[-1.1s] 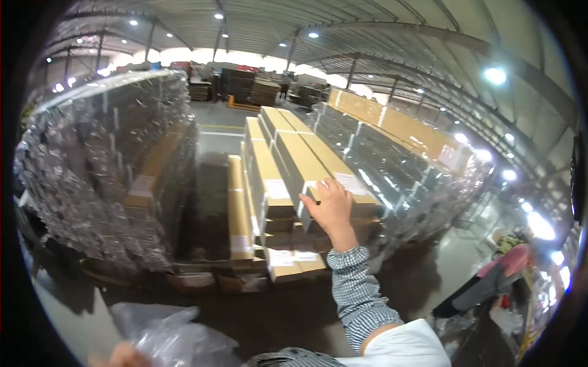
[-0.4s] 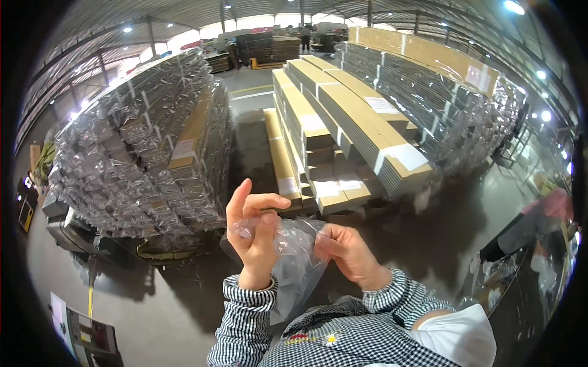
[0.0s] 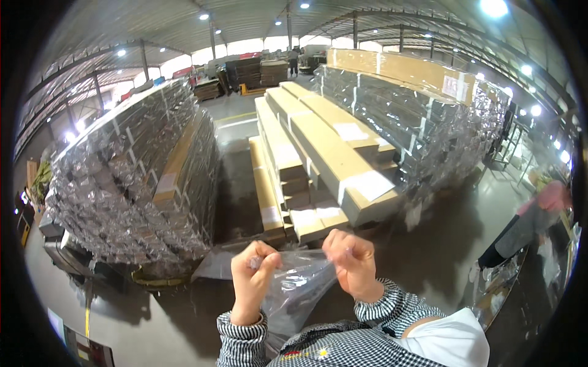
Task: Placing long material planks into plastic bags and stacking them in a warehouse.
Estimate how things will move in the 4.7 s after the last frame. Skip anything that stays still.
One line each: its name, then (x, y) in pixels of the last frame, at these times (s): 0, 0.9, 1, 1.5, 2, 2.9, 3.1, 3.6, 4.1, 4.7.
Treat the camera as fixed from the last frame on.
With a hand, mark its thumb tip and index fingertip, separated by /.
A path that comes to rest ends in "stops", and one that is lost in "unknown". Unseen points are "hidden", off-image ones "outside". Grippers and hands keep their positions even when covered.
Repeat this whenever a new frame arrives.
long tan strapped plank bundle: (323, 151) (323, 151) (323, 151) (334, 155) (329, 148) (339, 276) (341, 283) (306, 283) (223, 190) (148, 104)
clear plastic bag: (296, 286) (356, 243) (350, 242) (372, 261) (365, 284) (335, 300) (332, 285) (299, 275) (228, 170) (153, 113)
clear plastic bag: (216, 266) (270, 218) (272, 219) (267, 261) (279, 235) (272, 295) (269, 301) (240, 305) (200, 307) hidden
left hand: (277, 253)/(273, 263) (330, 202)/(331, 208) (329, 214)/(328, 216) (321, 208)/(323, 209) (332, 238)/(330, 252) (311, 292)/(308, 277) (306, 292)/(311, 281) (255, 283)/(266, 281) (153, 282)/(149, 268) (152, 274)/(151, 269)
right hand: (337, 254)/(338, 264) (383, 191)/(383, 192) (372, 193)/(372, 195) (378, 178)/(376, 184) (371, 223)/(368, 238) (339, 268)/(339, 266) (336, 266)/(336, 265) (317, 312)/(314, 285) (263, 293)/(263, 275) (220, 128)/(223, 131)

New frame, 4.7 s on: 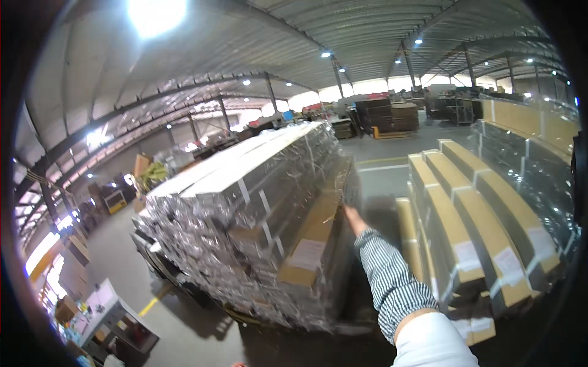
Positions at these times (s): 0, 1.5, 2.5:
left hand: outside/(240, 361) (499, 357)/(504, 352) (488, 360)/(500, 349)

